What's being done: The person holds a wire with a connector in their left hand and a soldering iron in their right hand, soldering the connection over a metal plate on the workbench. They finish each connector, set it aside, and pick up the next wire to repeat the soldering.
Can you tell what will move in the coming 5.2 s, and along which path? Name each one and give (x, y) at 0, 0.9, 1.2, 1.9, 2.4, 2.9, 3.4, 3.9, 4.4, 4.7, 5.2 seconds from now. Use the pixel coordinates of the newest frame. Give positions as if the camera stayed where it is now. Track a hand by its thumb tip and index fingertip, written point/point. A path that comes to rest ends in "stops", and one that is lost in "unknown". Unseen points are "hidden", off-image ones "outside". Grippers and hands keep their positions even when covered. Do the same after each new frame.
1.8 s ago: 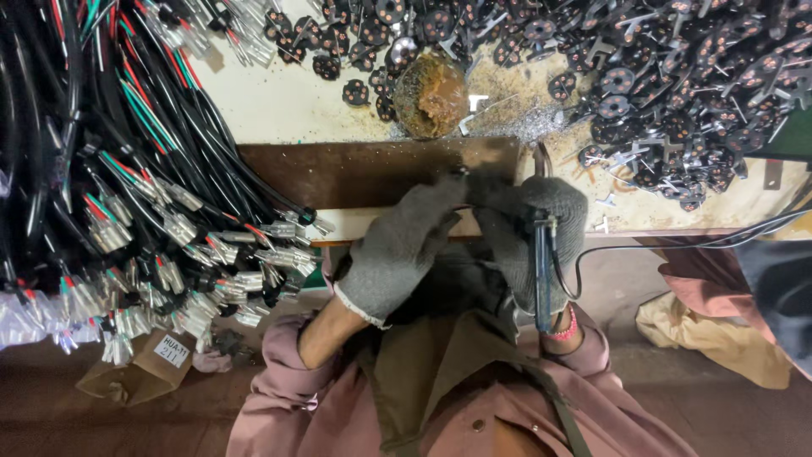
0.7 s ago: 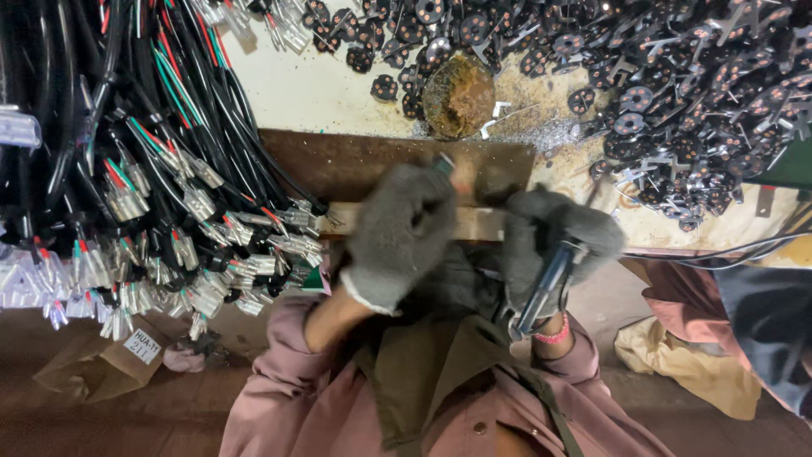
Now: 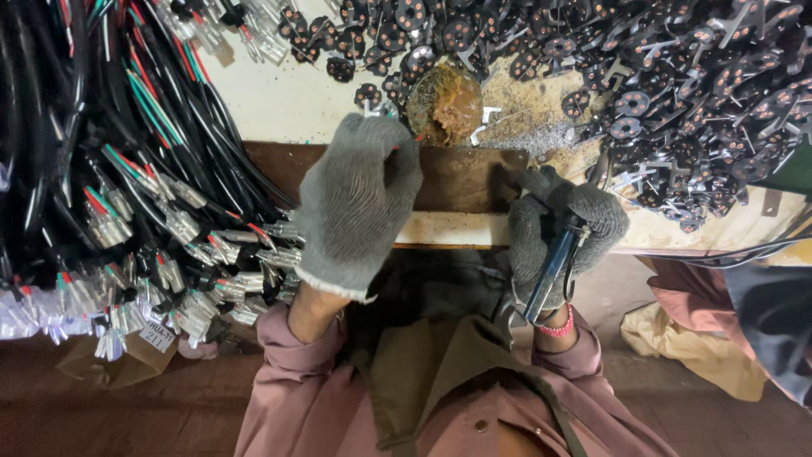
blue-handled soldering iron: (571, 239) (512, 247) (513, 241) (530, 264) (495, 263) (507, 262) (508, 256) (500, 259) (508, 256) stops
black cable with round contact disc: (403, 127) (461, 198) (460, 192) (456, 191) (457, 184) stops
left hand: (410, 141)/(401, 134) (449, 206)/(450, 189) (450, 208)/(448, 191) (447, 202)/(445, 183) (451, 210)/(449, 186) (456, 210)/(452, 190) (453, 201)/(448, 186) (453, 218)/(453, 186) (451, 202)/(452, 182) (449, 202)/(452, 181) (450, 209)/(449, 186)
right hand: (519, 200)/(572, 200) (475, 202)/(477, 183) (469, 206)/(485, 184) (483, 229)/(497, 213) (471, 254)/(484, 236) (477, 251)/(493, 233) (480, 249)/(495, 230) (469, 248)/(488, 230) (480, 238)/(494, 222) (480, 245)/(494, 226) (482, 251)/(494, 227)

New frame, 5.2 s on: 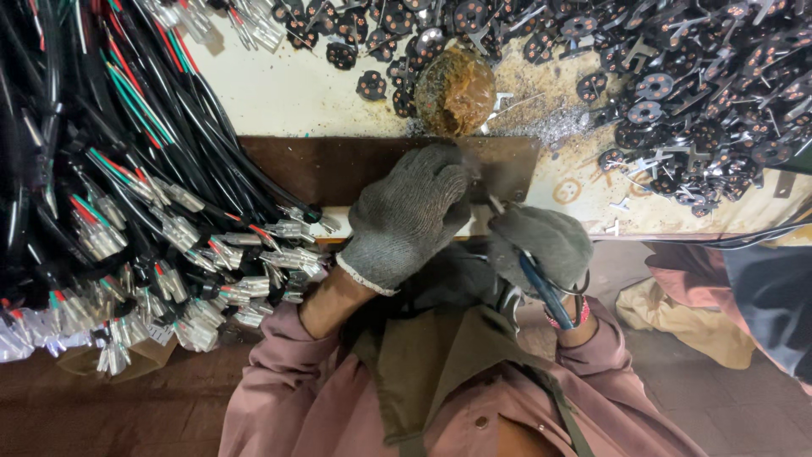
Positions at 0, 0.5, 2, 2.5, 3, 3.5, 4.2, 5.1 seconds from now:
blue-handled soldering iron: (520, 251) (594, 263) (489, 253) (596, 296) (632, 283) (543, 230) (621, 197) (606, 195)
black cable with round contact disc: (472, 178) (465, 182) (445, 177) (457, 181) (493, 189) hidden hidden hidden
left hand: (460, 205)/(460, 181) (453, 190)/(453, 177) (438, 183)/(431, 176) (449, 189)/(449, 183) (484, 207)/(483, 193) (482, 222)/(484, 192) (773, 287)/outside (253, 160)/(221, 126)
right hand: (492, 245)/(505, 221) (568, 225)/(590, 214) (491, 201)/(482, 179) (537, 228)/(572, 202) (575, 235)/(623, 211) (500, 203)/(528, 185) (587, 175)/(579, 162) (581, 166)/(566, 181)

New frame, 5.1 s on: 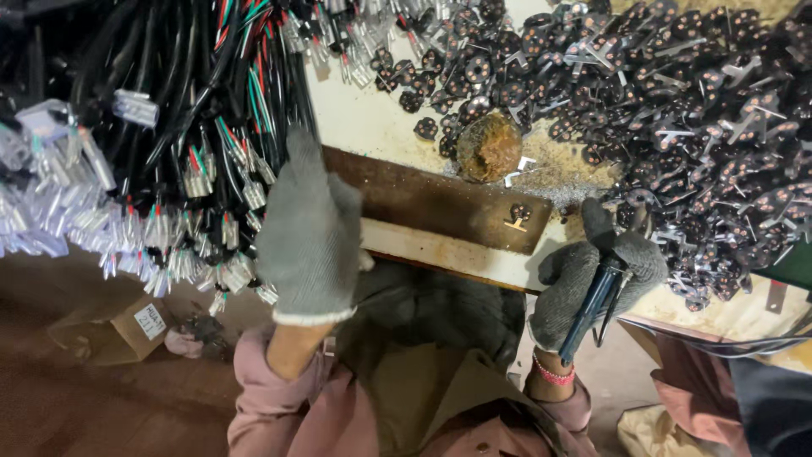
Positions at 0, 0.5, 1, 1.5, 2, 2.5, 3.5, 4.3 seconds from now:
blue-handled soldering iron: (608, 279) (586, 331) (533, 311) (573, 319) (548, 308) (552, 304) (551, 316) (558, 313)
black cable with red and green wires: (298, 108) (188, 234) (489, 264) (476, 252) (484, 275) (485, 269) (483, 287) (497, 283)
left hand: (319, 172)/(305, 141) (360, 267)/(360, 229) (472, 300)/(481, 280) (454, 267)/(457, 256) (466, 281)/(470, 266) (469, 275)/(473, 262) (466, 290)/(471, 279) (482, 288)/(486, 278)
right hand: (588, 248)/(574, 261) (548, 276)/(566, 277) (503, 285)/(517, 282) (522, 278)/(533, 273) (484, 281)/(497, 265) (485, 278)/(504, 262) (483, 301)/(504, 280) (530, 288)/(558, 281)

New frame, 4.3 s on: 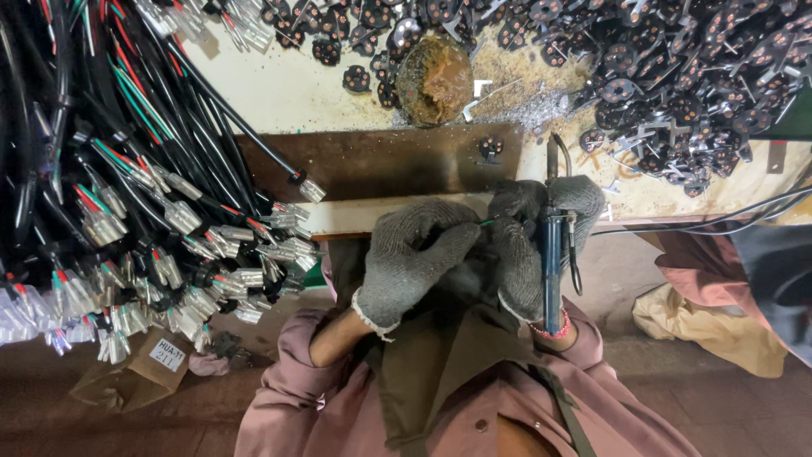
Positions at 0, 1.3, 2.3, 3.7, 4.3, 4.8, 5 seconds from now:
blue-handled soldering iron: (553, 232) (525, 244) (519, 240) stops
black cable with red and green wires: (482, 222) (456, 174) hidden hidden hidden hidden hidden
round black contact disc with metal tab: (490, 147) (463, 163) stops
left hand: (467, 233)/(469, 221) (452, 182)/(446, 176) (459, 183)/(455, 170) (458, 191)/(455, 176) (462, 190)/(451, 181) (461, 188)/(457, 168) (460, 184)/(458, 169)
right hand: (518, 216)/(546, 200) (502, 224)/(512, 214) (492, 224)/(503, 210) stops

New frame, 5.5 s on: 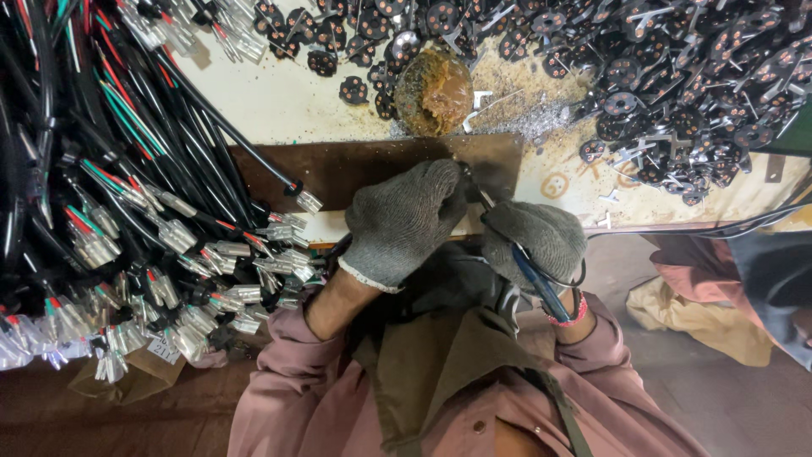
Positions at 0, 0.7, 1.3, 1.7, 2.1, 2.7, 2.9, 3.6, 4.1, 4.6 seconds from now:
blue-handled soldering iron: (514, 246) (515, 248) (561, 242) (611, 259) (552, 229) (512, 224) (519, 220) (534, 261) (541, 249) (556, 234)
black cable with red and green wires: hidden hidden (456, 185) (463, 186) (470, 189) (469, 187) (469, 186) (468, 183) (466, 219) (462, 200)
round black contact disc with metal tab: (462, 169) (461, 168) (457, 180) (465, 182) (472, 186) (471, 181) (471, 179) (469, 174) (468, 189) (462, 174)
left hand: (459, 195)/(456, 177) (460, 195)/(452, 183) (450, 198)/(449, 188) (460, 199)/(454, 195) (466, 208)/(464, 192) (470, 216)/(457, 204) (473, 212)/(459, 197) (470, 184)/(455, 186) (456, 235)/(458, 211) (454, 237)/(463, 207)
right hand: (483, 239)/(496, 219) (488, 241)/(499, 224) (530, 217)/(526, 217) (562, 220)/(554, 216) (507, 206)/(503, 204) (484, 205)/(492, 185) (488, 201)/(510, 176) (478, 227)/(486, 223) (483, 230)/(497, 216) (490, 221)/(509, 203)

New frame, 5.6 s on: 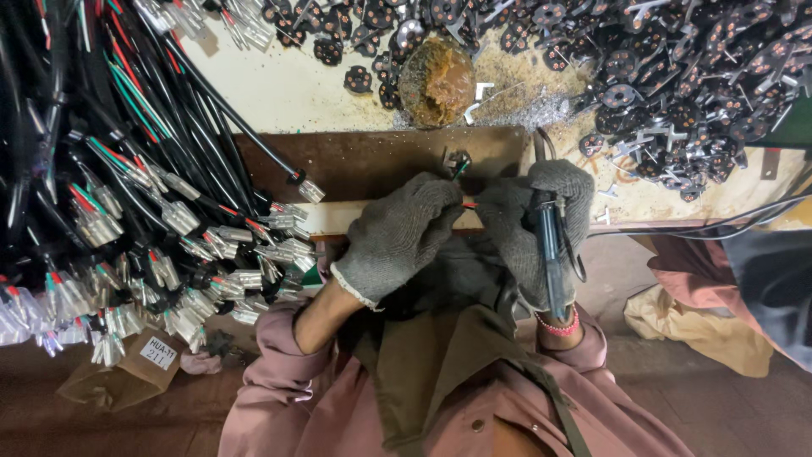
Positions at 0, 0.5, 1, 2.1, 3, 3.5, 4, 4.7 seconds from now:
blue-handled soldering iron: (548, 226) (551, 222) (564, 233) (514, 230) (520, 228) (523, 224) (519, 250) (514, 252)
black cable with red and green wires: (462, 201) (471, 196) (404, 148) (465, 209) (468, 182) (467, 178) (468, 182) (472, 182)
round black contact disc with metal tab: (458, 161) (467, 163) (386, 114) (465, 181) hidden hidden (468, 173) (472, 175)
left hand: (454, 212)/(452, 195) (460, 207)/(457, 198) (416, 159)/(408, 151) (451, 225)/(450, 210) (460, 198)/(455, 178) (461, 190)/(455, 175) (465, 201)/(460, 180) (471, 211)/(465, 183)
right hand: (493, 214)/(533, 182) (492, 214)/(543, 182) (508, 196)/(522, 192) (487, 216)/(502, 189) (480, 196)/(488, 170) (483, 202)/(488, 169) (491, 247)/(506, 227) (488, 236)/(501, 226)

